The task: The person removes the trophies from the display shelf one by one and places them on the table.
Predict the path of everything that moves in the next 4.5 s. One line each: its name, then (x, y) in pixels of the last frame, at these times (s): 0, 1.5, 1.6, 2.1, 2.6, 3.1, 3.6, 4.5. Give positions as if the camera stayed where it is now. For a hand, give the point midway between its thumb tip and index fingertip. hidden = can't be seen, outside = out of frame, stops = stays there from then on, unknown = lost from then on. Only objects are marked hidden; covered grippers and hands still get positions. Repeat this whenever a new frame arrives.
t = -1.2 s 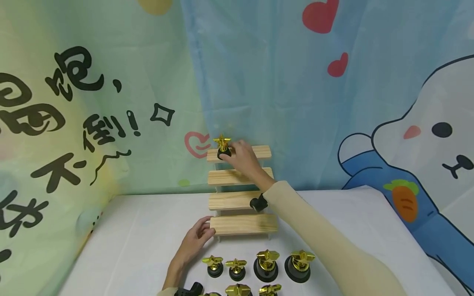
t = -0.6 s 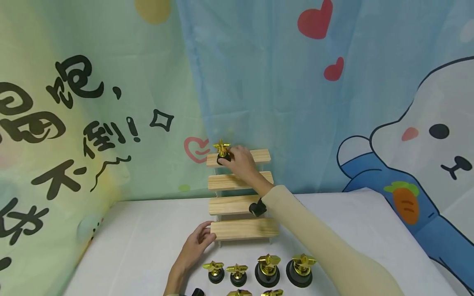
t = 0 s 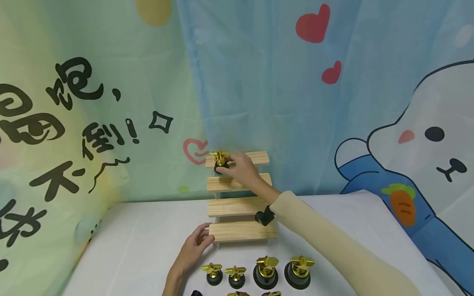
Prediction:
small gold star trophy with black base: (221, 162) (216, 216) (217, 217) (221, 226) (241, 237) (271, 252) (299, 271) (302, 292)
right hand: (230, 166) (227, 219) (227, 221) (230, 227) (248, 237) (276, 251) (301, 266) (306, 287)

